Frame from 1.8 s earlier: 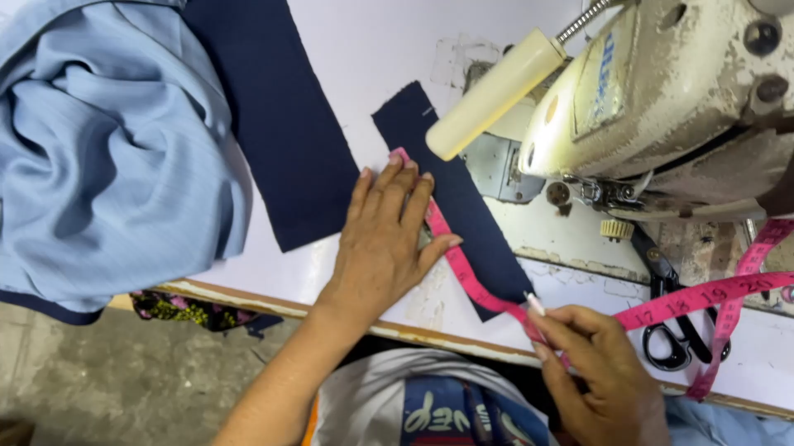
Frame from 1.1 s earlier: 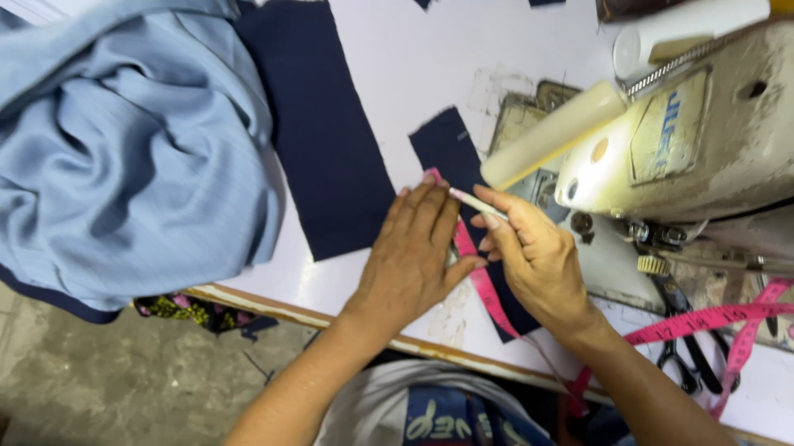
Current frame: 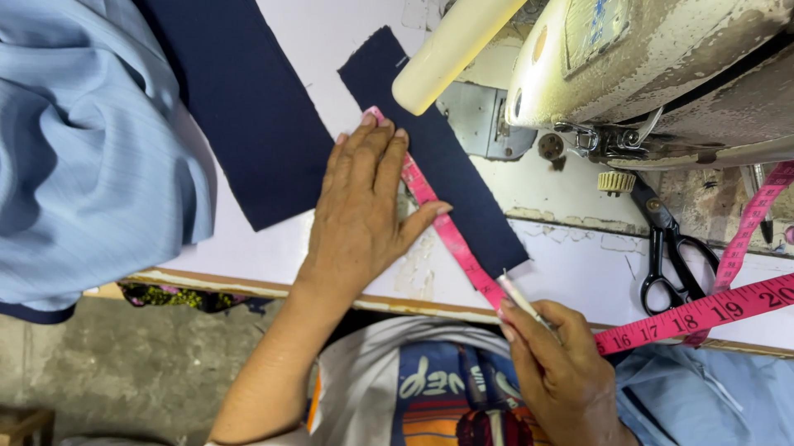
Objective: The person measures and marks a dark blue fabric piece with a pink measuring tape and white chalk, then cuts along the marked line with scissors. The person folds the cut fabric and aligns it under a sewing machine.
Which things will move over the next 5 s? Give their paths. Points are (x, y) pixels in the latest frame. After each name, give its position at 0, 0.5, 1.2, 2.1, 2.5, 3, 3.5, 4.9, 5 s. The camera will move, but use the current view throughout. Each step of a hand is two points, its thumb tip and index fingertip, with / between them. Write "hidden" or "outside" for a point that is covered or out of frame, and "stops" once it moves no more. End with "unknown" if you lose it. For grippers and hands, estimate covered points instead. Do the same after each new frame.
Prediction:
narrow dark blue fabric strip: (437, 155) (437, 155) (437, 155) (437, 155) (437, 155) (437, 155) (437, 155) (383, 170) (398, 190)
pink measuring tape: (457, 248) (455, 244) (454, 242) (454, 247) (447, 240) (451, 241) (447, 242) (558, 212) (557, 214)
white chalk pencil: (519, 299) (522, 297) (516, 294) (478, 218) (398, 114) (376, 106) (393, 83) (587, 234) (586, 234)
left hand: (450, 208)/(402, 134) (450, 205)/(403, 133) (457, 209)/(400, 133) (461, 215)/(399, 131) (446, 203)/(404, 132) (443, 208)/(408, 137) (441, 210)/(409, 139) (421, 132)/(397, 76) (442, 148)/(403, 74)
right hand: (511, 331)/(507, 305) (517, 334)/(509, 303) (507, 328)/(499, 297) (515, 264)/(479, 235) (424, 134)/(411, 116) (398, 116)/(384, 101) (423, 114)/(401, 83) (600, 262)/(594, 245) (598, 262)/(592, 245)

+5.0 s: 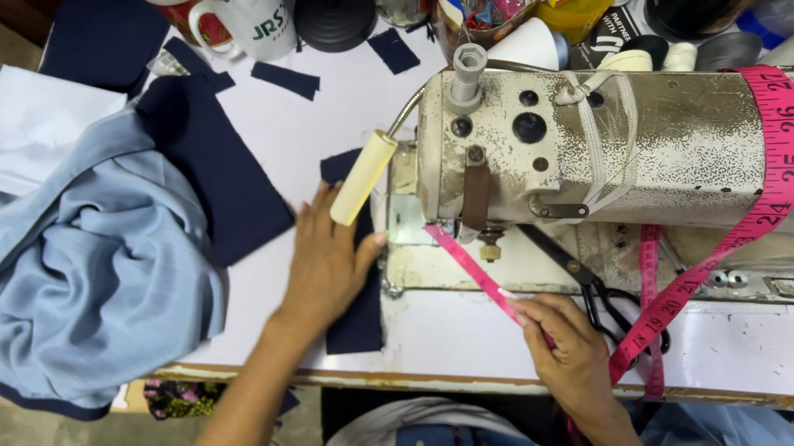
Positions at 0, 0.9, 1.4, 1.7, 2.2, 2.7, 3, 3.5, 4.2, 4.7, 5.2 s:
narrow dark blue fabric strip: (365, 275) (333, 281) (370, 299) (415, 289) (359, 303) (369, 305) (389, 311) (391, 316) (385, 312) stops
pink measuring tape: (484, 280) (478, 276) (529, 285) (525, 276) (515, 282) (485, 326) (498, 324) (526, 305) (516, 304) (519, 310) (512, 318)
white chalk pencil: (510, 294) (510, 296) (540, 284) (536, 299) (528, 325) (521, 350) (534, 352) (556, 334) (559, 337) (565, 339) (553, 349)
left hand: (382, 239)/(348, 194) (376, 352)/(366, 277) (425, 385)/(430, 296) (428, 371)/(445, 304) (431, 345)/(437, 304) (438, 332)/(440, 292) (437, 319)/(423, 274) (433, 285)/(419, 273) (424, 282)/(432, 272) (448, 293)/(435, 272) (442, 292)/(440, 273)
right hand: (525, 316)/(515, 302) (527, 318)/(517, 302) (553, 311)/(545, 292) (554, 307)/(546, 288) (544, 313)/(535, 292) (530, 377)/(521, 353) (551, 382)/(545, 363) (556, 356)/(556, 335) (553, 357)/(554, 336) (559, 362)/(560, 338) (554, 374)/(554, 350)

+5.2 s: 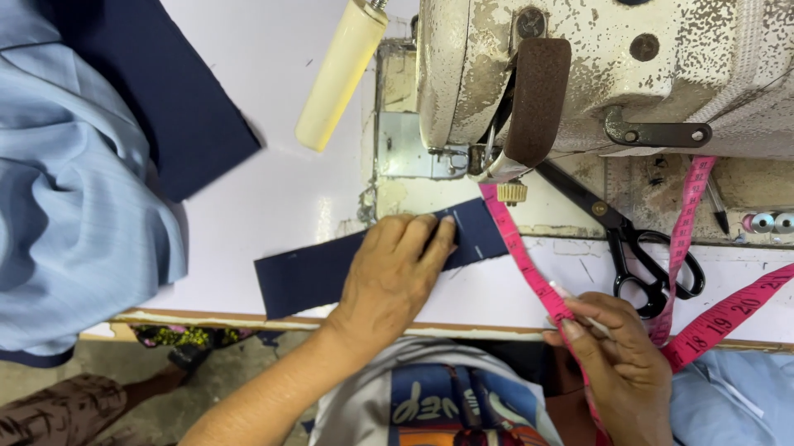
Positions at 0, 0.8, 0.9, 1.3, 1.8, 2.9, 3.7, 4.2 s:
pink measuring tape: (526, 266) (492, 266) (489, 270) (481, 282) (482, 280) (492, 292) stops
white chalk pencil: (571, 302) (542, 309) (536, 313) (523, 320) (521, 318) (528, 298) (520, 259) (495, 254)
left hand: (450, 240)/(449, 217) (433, 246)/(440, 227) (444, 246)/(440, 223) (432, 246)/(444, 227) (437, 247)/(445, 224) (484, 264)/(451, 225) stops
right hand: (570, 328)/(572, 304) (542, 330)/(540, 308) (541, 335)/(532, 312) (534, 350)/(523, 330) (532, 351)/(523, 330) (545, 316)/(531, 289) (522, 264)/(516, 244) (514, 265)/(503, 244)

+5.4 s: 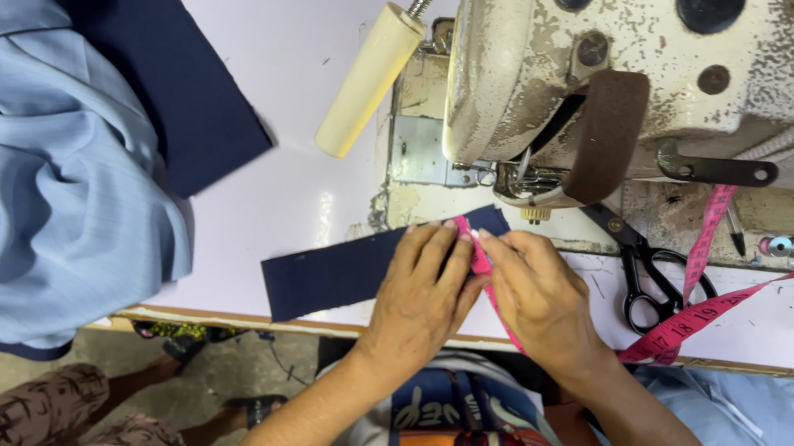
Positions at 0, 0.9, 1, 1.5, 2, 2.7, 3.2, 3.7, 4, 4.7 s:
pink measuring tape: (496, 305) (502, 310) (499, 310) (485, 321) (399, 306) (367, 297) (370, 296) (395, 296) (411, 286) (422, 284)
white chalk pencil: (479, 238) (521, 325) (535, 317) (536, 327) (541, 265) (480, 263) (480, 260) (514, 263) (525, 251) (528, 251)
left hand: (489, 273)/(467, 238) (464, 277)/(482, 242) (466, 272)/(478, 246) (461, 288)/(441, 295) (313, 312)/(323, 301) (393, 348)/(352, 295) (390, 355)/(350, 300) (390, 349)/(355, 297) (387, 349)/(365, 298) (389, 338)/(367, 299)
right hand: (497, 259)/(484, 234) (545, 339)/(531, 314) (562, 329)/(545, 306) (519, 329)/(514, 321) (536, 282)/(516, 264) (481, 274)/(468, 267) (484, 272)/(467, 263) (509, 273)/(497, 269) (530, 261)/(515, 248) (530, 256)/(516, 247)

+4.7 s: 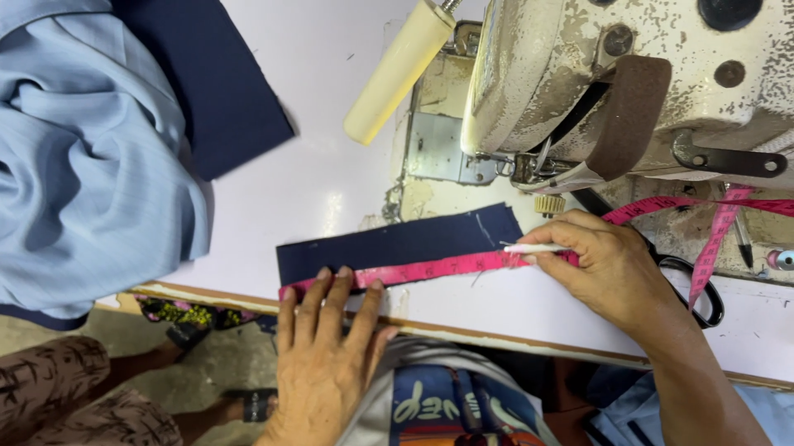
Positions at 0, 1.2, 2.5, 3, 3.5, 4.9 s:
pink measuring tape: (434, 268) (492, 260) outside stops
white chalk pencil: (536, 249) (537, 250) hidden (525, 227) hidden hidden
black scissors: (651, 254) (651, 254) (651, 254) (651, 254) (651, 254) (636, 244)
left hand: (396, 325)/(376, 285) (489, 277)/(483, 247) (463, 250)/(454, 208) (457, 245)/(464, 209) (462, 241)/(469, 220) (427, 265)/(457, 235)
right hand: (537, 254)/(524, 245) (535, 256)/(525, 246) (642, 254)/(651, 219) (523, 244)/(518, 229) (507, 231)/(512, 216) (656, 306)/(653, 288)

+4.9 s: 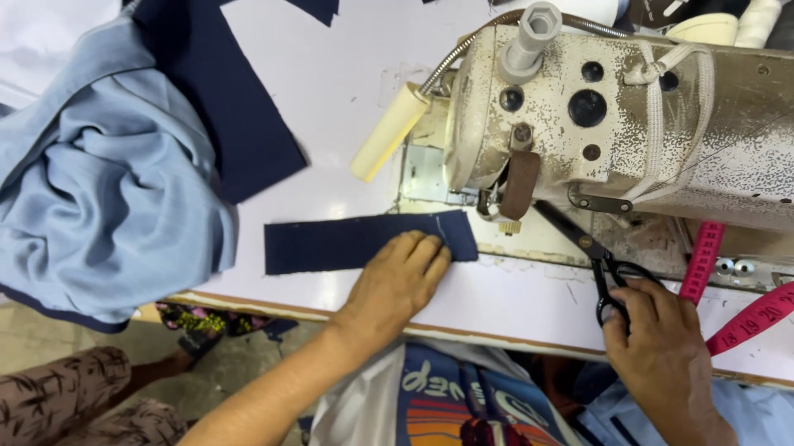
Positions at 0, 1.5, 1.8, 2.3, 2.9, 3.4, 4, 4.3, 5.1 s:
black scissors: (598, 254) (488, 319) (478, 317) stops
left hand: (424, 273)/(448, 248) (432, 259)/(444, 254) (434, 262)/(443, 258) (251, 291)/(279, 213) (446, 279)/(439, 253) (442, 260)/(447, 255) (445, 269)/(452, 264) stops
right hand: (618, 306)/(615, 291) (510, 386)/(501, 332) (491, 372)/(485, 320) (498, 368)/(489, 322) (501, 365)/(487, 325) (501, 367)/(485, 322) (494, 368)/(482, 321) (489, 376)/(482, 322) (485, 378)/(483, 323)

